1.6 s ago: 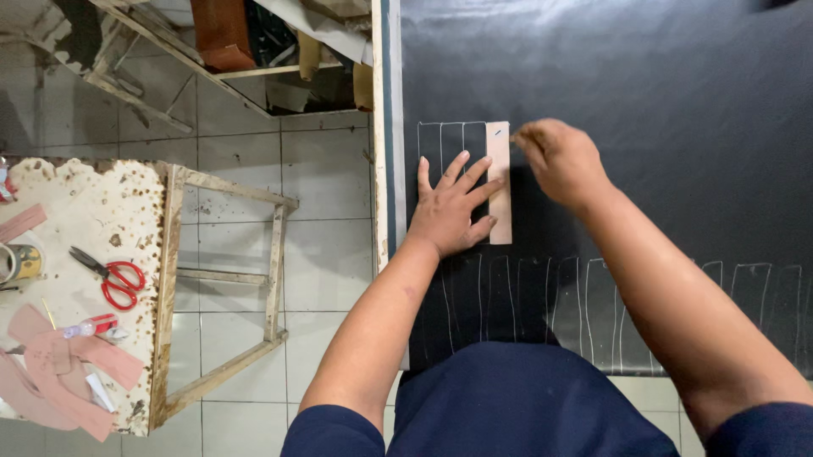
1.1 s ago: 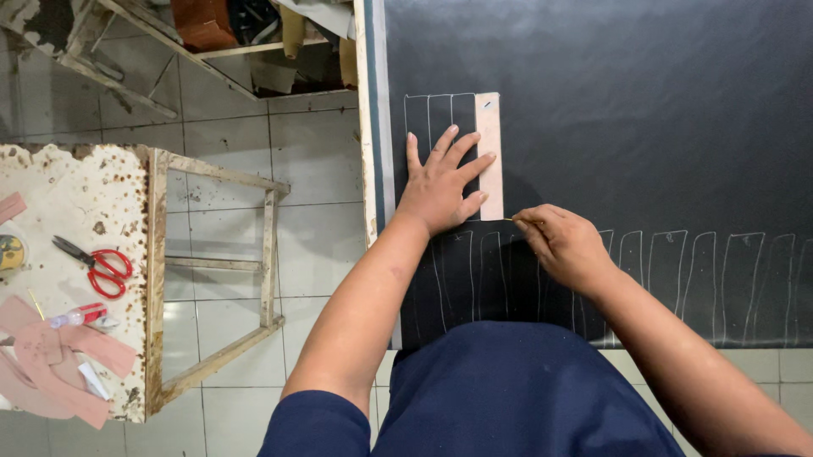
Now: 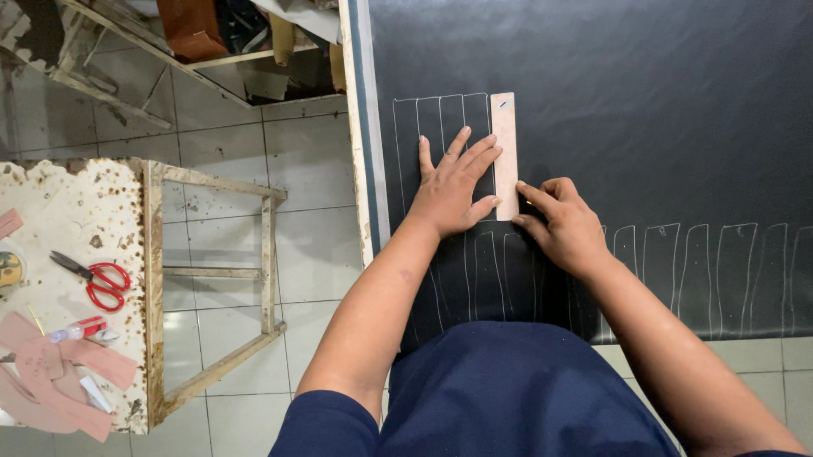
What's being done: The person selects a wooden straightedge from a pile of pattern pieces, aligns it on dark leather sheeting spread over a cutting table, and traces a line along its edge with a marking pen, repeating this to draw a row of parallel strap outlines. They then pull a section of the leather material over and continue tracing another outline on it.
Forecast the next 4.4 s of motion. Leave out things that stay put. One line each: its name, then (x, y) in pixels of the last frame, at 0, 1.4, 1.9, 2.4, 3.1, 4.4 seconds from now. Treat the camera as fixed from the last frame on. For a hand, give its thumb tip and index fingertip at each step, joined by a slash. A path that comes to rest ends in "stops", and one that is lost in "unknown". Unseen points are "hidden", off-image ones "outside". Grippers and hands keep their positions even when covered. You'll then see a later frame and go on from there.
thin gold marking pen: hidden (520, 98) (514, 89) (521, 166) (525, 218) (559, 205)
right hand: (518, 220)/(521, 185) (533, 87)/(528, 89) (521, 77)/(524, 80) (528, 170)/(533, 161) (530, 224)/(531, 215) (553, 214)/(551, 200)

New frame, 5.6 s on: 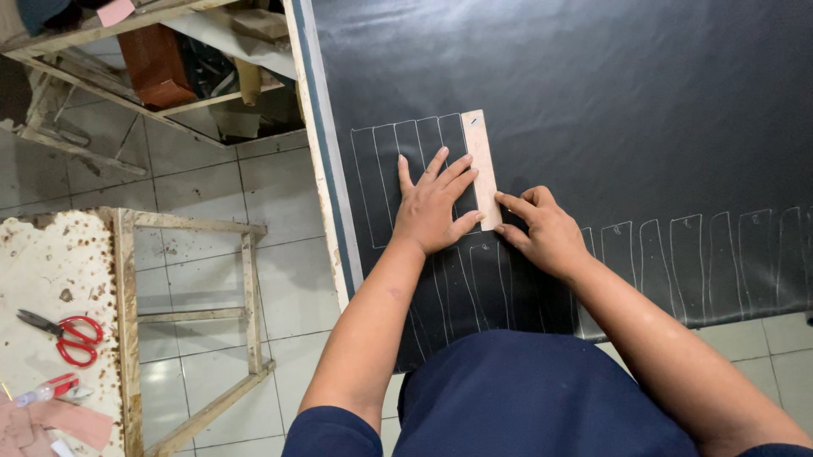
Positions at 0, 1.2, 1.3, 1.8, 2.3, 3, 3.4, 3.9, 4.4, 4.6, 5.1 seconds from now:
pale pink rectangular straightedge: (481, 170) (485, 175) (485, 176) (483, 173) (482, 171) (480, 169) (504, 167) stops
thin gold marking pen: hidden (476, 109) (476, 110) (489, 113) (510, 224) (509, 229) (532, 210) (529, 211) (527, 212) (526, 212) (526, 133)
left hand: (480, 216)/(475, 171) (484, 223)/(479, 178) (484, 223)/(479, 178) (482, 222)/(479, 179) (481, 222)/(478, 177) (479, 215)/(476, 173) (501, 214)/(498, 168) (498, 214)/(495, 169) (501, 218)/(494, 172) stops
right hand: (499, 229)/(500, 195) (483, 96)/(478, 101) (482, 98)/(478, 103) (492, 114)/(494, 111) (517, 228)/(515, 222) (517, 223)/(514, 222) (523, 226)/(524, 195) (520, 228)/(519, 198) (519, 228)/(518, 198) (521, 230)/(520, 200) (527, 113)/(525, 114)

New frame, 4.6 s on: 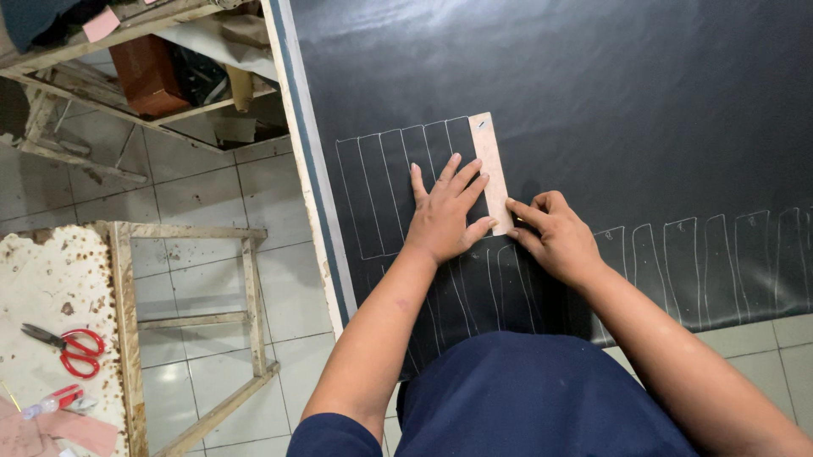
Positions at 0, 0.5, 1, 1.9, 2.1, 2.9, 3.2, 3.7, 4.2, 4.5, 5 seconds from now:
pale pink rectangular straightedge: (492, 174) (493, 175) (493, 175) (491, 172) (491, 171) (512, 167) stops
thin gold marking pen: (518, 216) (514, 136) (483, 110) (522, 229) (520, 230) (543, 209) (543, 210) (541, 212) (540, 214) (539, 184) (505, 108)
left hand: (493, 223)/(486, 176) (494, 225)/(487, 178) (496, 226)/(487, 177) (493, 223)/(485, 175) (491, 222)/(483, 175) (513, 218)/(506, 169) (512, 220)/(506, 171) (511, 220)/(505, 171) (510, 220)/(504, 172) (511, 222)/(504, 171) (511, 224)/(512, 179)
right hand: (514, 234)/(512, 203) (515, 116)/(513, 117) (488, 94)/(487, 100) (529, 235)/(528, 228) (527, 234)/(525, 229) (531, 225)/(532, 196) (528, 228)/(531, 198) (528, 228)/(530, 200) (529, 229)/(531, 200) (540, 189)/(536, 180) (514, 96)/(509, 100)

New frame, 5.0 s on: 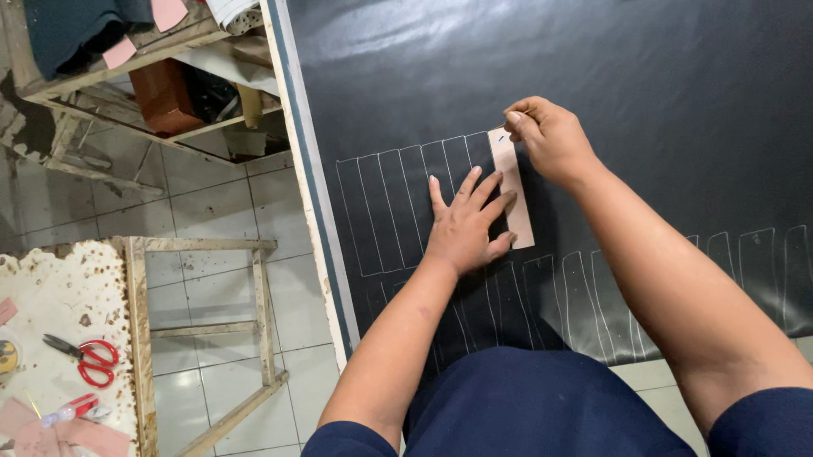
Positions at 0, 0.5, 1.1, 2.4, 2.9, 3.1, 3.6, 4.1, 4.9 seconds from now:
pale pink rectangular straightedge: (511, 188) (510, 189) (511, 187) (510, 185) (529, 183) stops
thin gold marking pen: (504, 124) (499, 128) (514, 123) (521, 248) (560, 226) (561, 228) (559, 232) (558, 235) (531, 120)
left hand: (512, 239)/(513, 194) (513, 238)/(513, 195) (512, 239)/(513, 194) (512, 235)/(512, 192) (528, 232)/(523, 184) (529, 228)/(526, 184) (529, 229)/(526, 184) (532, 235)/(525, 185) (530, 238)/(525, 186)
right hand: (512, 113)/(508, 116) (508, 117)/(506, 118) (518, 118)/(521, 114) (532, 252)/(530, 245) (550, 239)/(553, 213) (551, 239)/(552, 214) (549, 241)/(551, 215) (549, 241)/(550, 216) (537, 108)/(532, 114)

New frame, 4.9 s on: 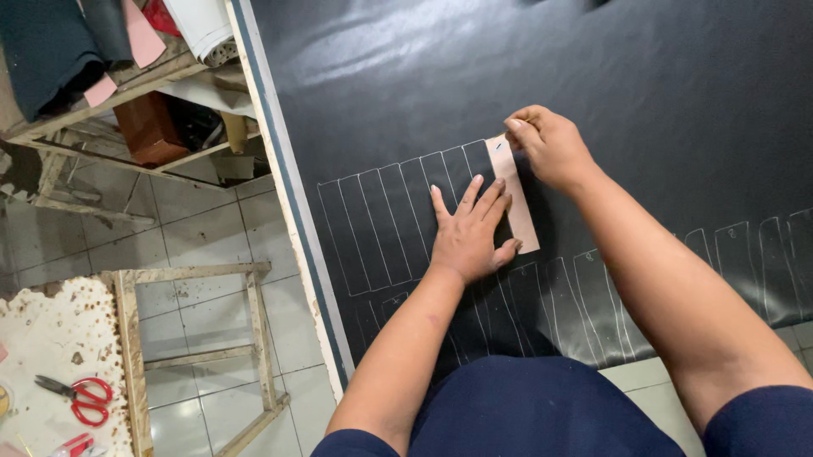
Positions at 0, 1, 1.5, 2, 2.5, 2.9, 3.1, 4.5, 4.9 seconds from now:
pale pink rectangular straightedge: (512, 194) (513, 193) (512, 191) (511, 191) (504, 189) (494, 189) (490, 189) (526, 184) (526, 185)
thin gold marking pen: (507, 131) (537, 212) (545, 246) (623, 218) (682, 213) (662, 212) (654, 215) (555, 216) (554, 218)
left hand: (516, 246)/(507, 195) (519, 244)/(508, 193) (516, 242)/(505, 192) (516, 239)/(504, 191) (512, 239)/(499, 190) (499, 234)/(483, 184) (495, 235)/(480, 187) (523, 226)/(516, 183) (526, 230)/(515, 183)
right hand: (512, 119)/(508, 125) (540, 214)/(542, 208) (553, 251)/(552, 244) (625, 213)/(626, 215) (668, 217)/(682, 218) (652, 224)/(664, 210) (645, 227)/(657, 211) (549, 234)/(543, 202) (547, 242)/(543, 204)

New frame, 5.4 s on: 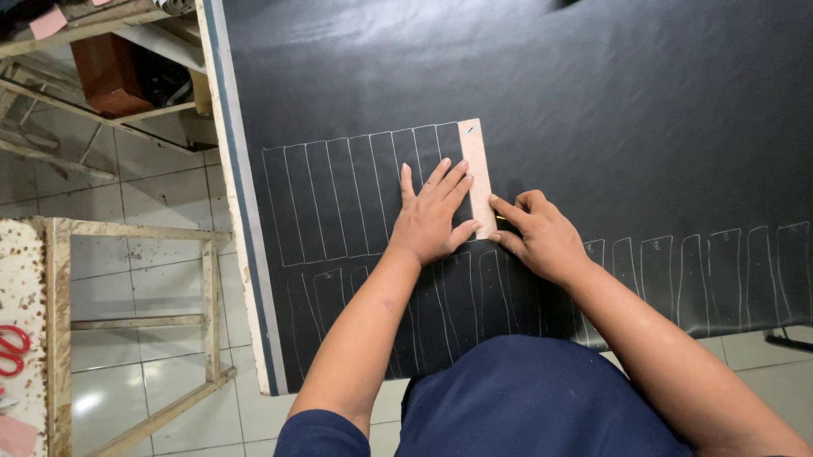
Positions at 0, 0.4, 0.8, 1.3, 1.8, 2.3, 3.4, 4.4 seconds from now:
pale pink rectangular straightedge: (478, 179) (478, 179) (479, 181) (481, 181) (480, 180) (478, 178) (499, 177) (500, 178)
thin gold marking pen: (500, 216) (507, 177) (481, 115) (484, 117) (498, 189) (503, 238) (526, 219) (524, 183)
left hand: (476, 225)/(468, 176) (478, 228)/(480, 185) (479, 231)/(481, 191) (481, 231)/(482, 192) (481, 230)/(483, 188) (478, 227)/(481, 187) (498, 224)/(494, 173) (499, 226)/(497, 178)
right hand: (494, 237)/(492, 199) (508, 184)/(504, 174) (488, 99)/(481, 101) (482, 108)/(485, 105) (501, 194)/(502, 188) (510, 244)/(508, 235) (516, 236)/(519, 207) (527, 187)/(525, 184)

